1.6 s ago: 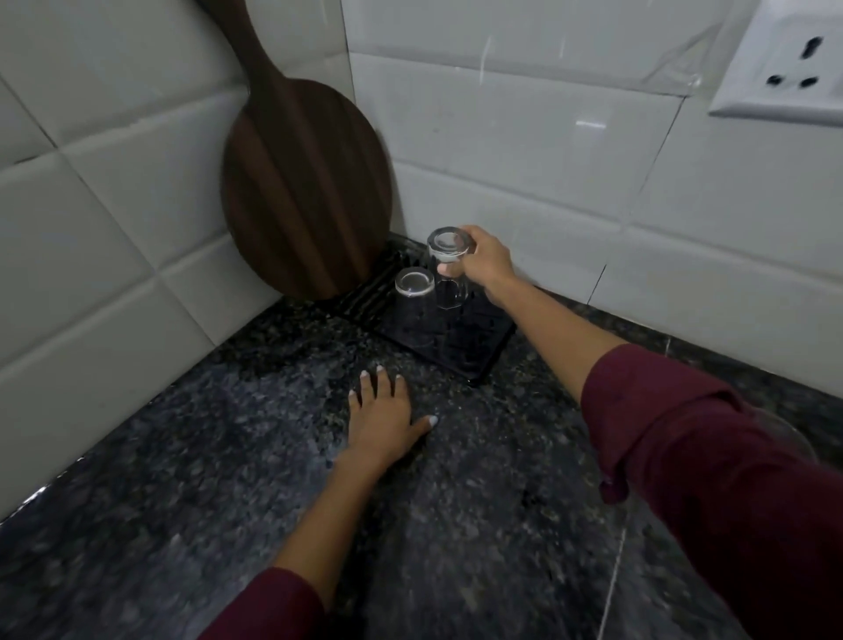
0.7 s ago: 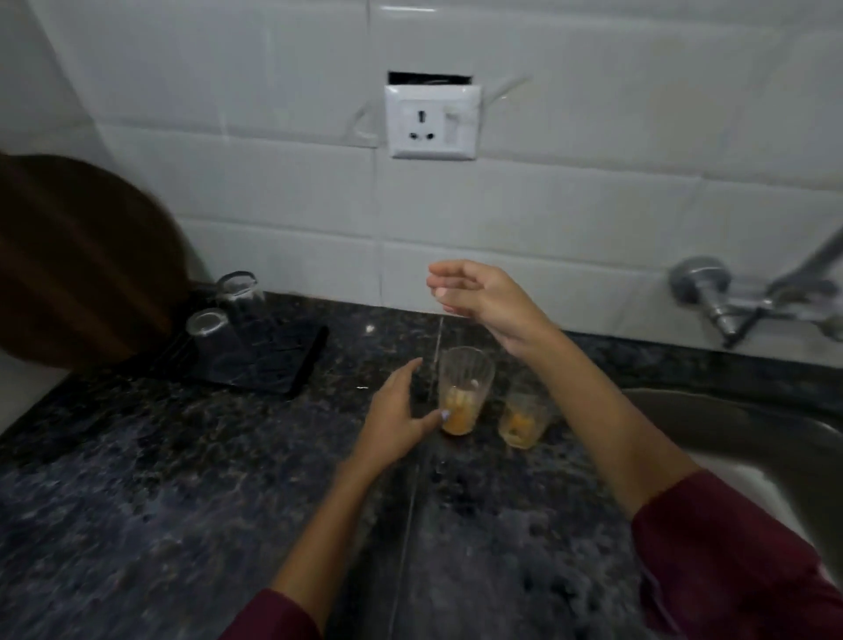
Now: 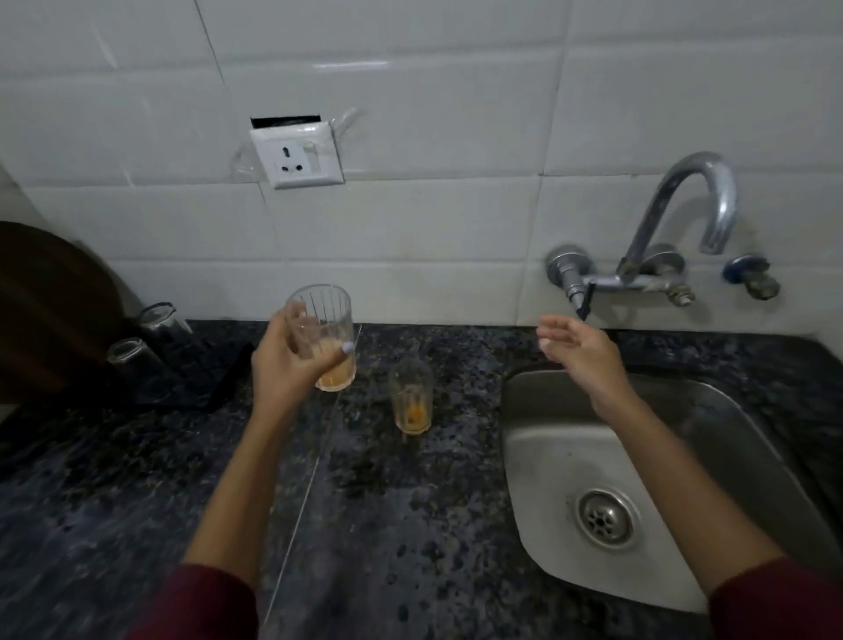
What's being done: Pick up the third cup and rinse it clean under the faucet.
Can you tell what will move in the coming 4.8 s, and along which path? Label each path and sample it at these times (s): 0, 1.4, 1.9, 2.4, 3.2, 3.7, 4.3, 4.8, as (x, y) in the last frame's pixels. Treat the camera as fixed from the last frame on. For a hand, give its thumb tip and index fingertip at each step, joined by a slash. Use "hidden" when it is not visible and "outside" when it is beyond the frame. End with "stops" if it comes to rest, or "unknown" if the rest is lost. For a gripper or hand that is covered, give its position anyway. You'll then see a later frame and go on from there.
tall ribbed glass cup: (325, 338) (632, 396) (622, 363) (609, 363) (625, 378) (621, 371) stops
left hand: (356, 346)/(308, 306) (641, 396)/(630, 357) (601, 343)/(609, 359) (584, 340)/(588, 353) (598, 345)/(601, 358) (596, 339)/(601, 359) stops
right hand: (543, 344)/(541, 325) (660, 395)/(659, 399) (660, 380)/(645, 376) (627, 388)/(612, 373) (635, 414)/(606, 382) (635, 405)/(607, 380) (629, 375)/(618, 368) (619, 386)/(609, 372)

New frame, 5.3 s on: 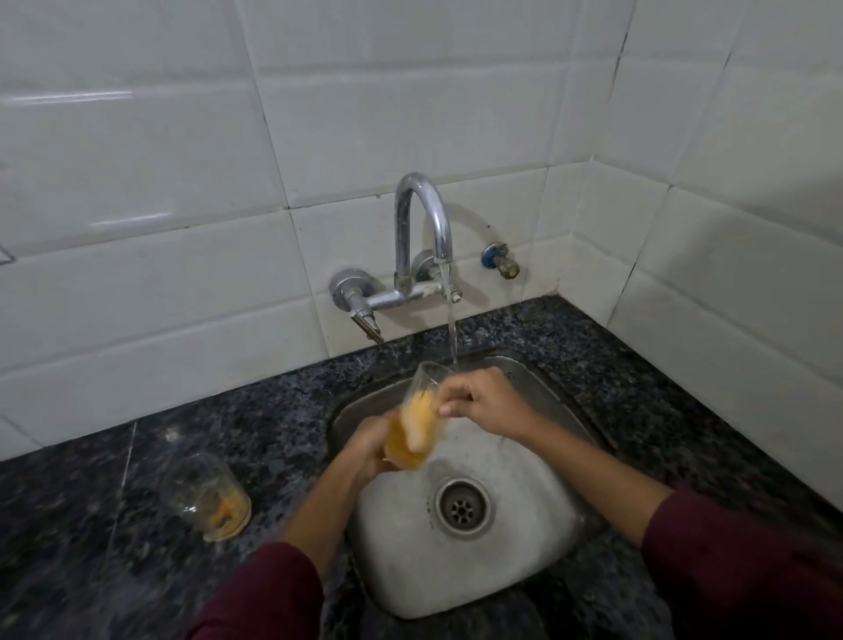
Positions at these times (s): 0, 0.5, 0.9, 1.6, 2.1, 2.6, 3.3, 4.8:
tall ribbed glass cup: (419, 417) (430, 503) (437, 478) (442, 421) (437, 408) (446, 409) (448, 408) (452, 428)
left hand: (407, 401)/(420, 423) (434, 436)/(462, 471) (438, 430)/(470, 460) (466, 423)/(456, 390) (472, 414)/(443, 376) (479, 415)/(452, 377) (480, 418)/(444, 368) (433, 404)/(444, 399)
right hand: (440, 412)/(435, 407) (449, 458)/(443, 463) (461, 435)/(452, 438) (451, 373)/(446, 392) (457, 381)/(439, 384) (460, 360)/(446, 376) (455, 371)/(443, 380) (437, 458)/(474, 392)

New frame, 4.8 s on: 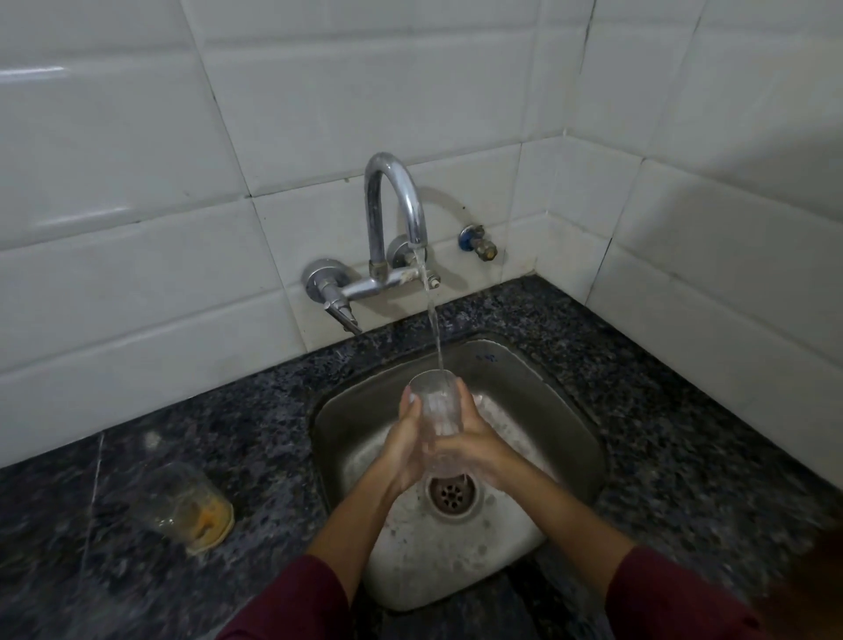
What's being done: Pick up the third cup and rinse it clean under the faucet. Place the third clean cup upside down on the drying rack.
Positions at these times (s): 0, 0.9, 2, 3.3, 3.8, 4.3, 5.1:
tall ribbed glass cup: (437, 417) (435, 402) (469, 384) (339, 405) outside outside outside
left hand: (417, 394)/(427, 388) (431, 386)/(425, 391) (362, 313)/(329, 311) (341, 440)/(307, 404) outside outside (86, 601)/(48, 544)
right hand: (423, 448)/(457, 379) (433, 445)/(427, 360) (481, 422)/(473, 363) (291, 418)/(315, 368) outside outside outside

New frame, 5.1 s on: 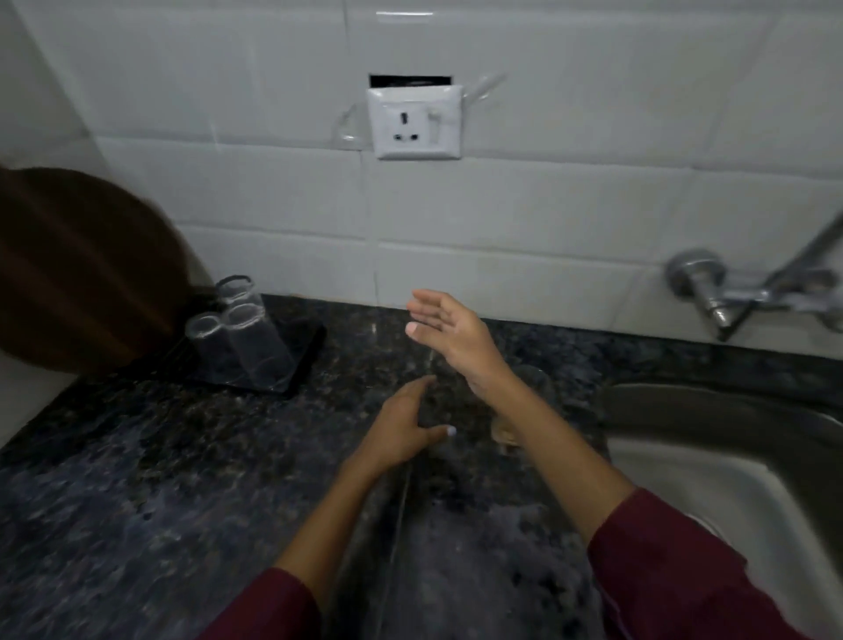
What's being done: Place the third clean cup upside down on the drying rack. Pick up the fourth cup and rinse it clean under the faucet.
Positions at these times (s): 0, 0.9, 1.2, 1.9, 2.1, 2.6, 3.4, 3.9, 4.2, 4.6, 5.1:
short clear glass cup: (520, 409) (706, 444) (726, 445) (807, 429) (792, 427) (765, 411) (789, 417) (783, 418) (760, 427) (765, 422) (770, 486)
left hand: (456, 427)/(433, 374) (740, 471)/(688, 411) (753, 469)/(715, 414) (794, 412)/(764, 412) (775, 396)/(762, 407) (730, 375)/(741, 393) (746, 374)/(752, 382) (743, 374)/(748, 387) (733, 387)/(743, 412) (728, 383)/(720, 398) (754, 437)/(765, 479)
right hand: (407, 329)/(414, 299) (742, 311)/(739, 306) (735, 323)/(744, 297) (829, 430)/(806, 416) (826, 439)/(810, 431) (795, 439)/(776, 424) (788, 432)/(766, 405) (795, 418)/(768, 403) (785, 462)/(746, 424) (772, 462)/(742, 425) (799, 473)/(786, 467)

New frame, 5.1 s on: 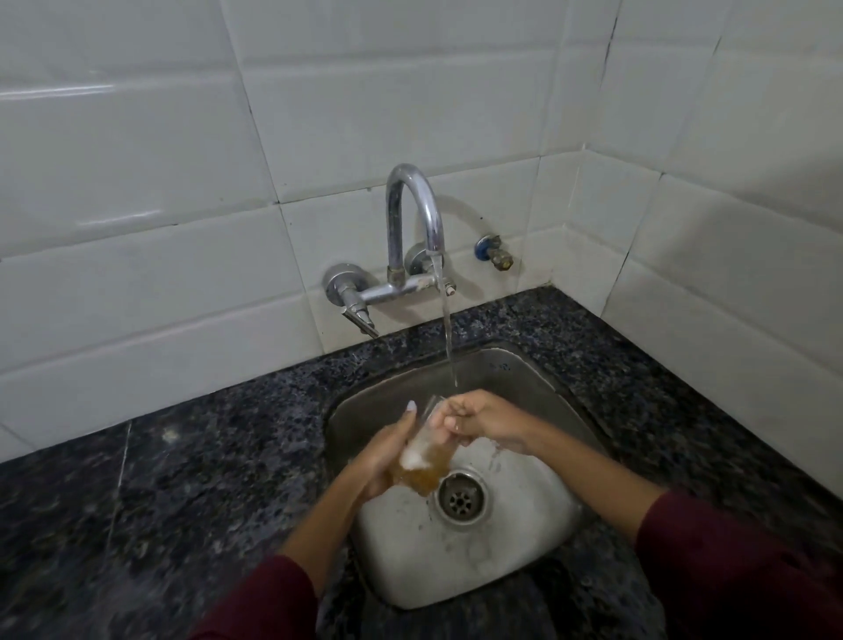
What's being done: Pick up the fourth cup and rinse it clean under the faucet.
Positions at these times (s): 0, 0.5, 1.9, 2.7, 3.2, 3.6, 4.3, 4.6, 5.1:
short clear glass cup: (428, 447) (433, 486) (438, 400) (438, 403) (432, 412) (425, 431) (445, 393) (461, 393) (456, 380)
left hand: (418, 408)/(442, 435) (431, 452)/(460, 495) (467, 407)/(430, 360) (468, 402)/(443, 366) (465, 413)/(430, 373) (433, 458)/(425, 385) (432, 374)/(436, 379) (431, 372)/(435, 374) (434, 363)/(430, 365)
right hand: (442, 426)/(430, 427) (443, 447)/(442, 454) (446, 360)/(437, 384) (453, 361)/(443, 379) (447, 369)/(433, 377) (450, 415)/(441, 415) (443, 432)/(437, 349) (452, 416)/(440, 354) (444, 418)/(444, 334)

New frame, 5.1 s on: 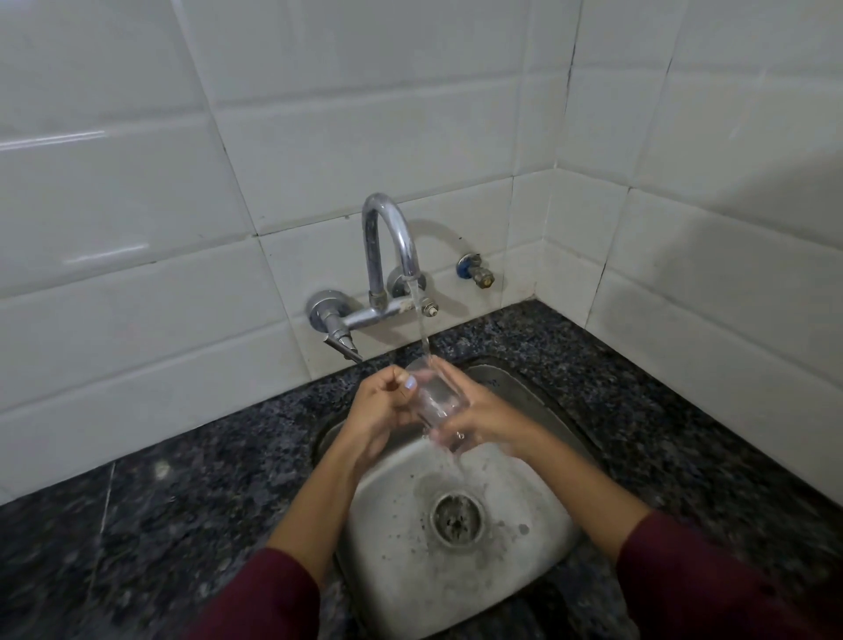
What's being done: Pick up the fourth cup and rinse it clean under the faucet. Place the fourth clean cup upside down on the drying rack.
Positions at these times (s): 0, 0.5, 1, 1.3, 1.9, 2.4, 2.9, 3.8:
short clear glass cup: (440, 402) (429, 407) (430, 412) (433, 407) (446, 432) (420, 422) (317, 433) outside
left hand: (417, 386)/(413, 389) (431, 384)/(426, 379) (454, 419)/(417, 354) (365, 344)/(337, 357) (375, 404)/(370, 397) (446, 461)/(408, 434) (262, 524)/(238, 491) outside
right hand: (430, 442)/(426, 357) (408, 422)/(419, 353) (403, 448)/(415, 404) (424, 446)/(436, 391) (462, 456)/(446, 405) (403, 431)/(424, 359) (289, 458)/(311, 398) outside

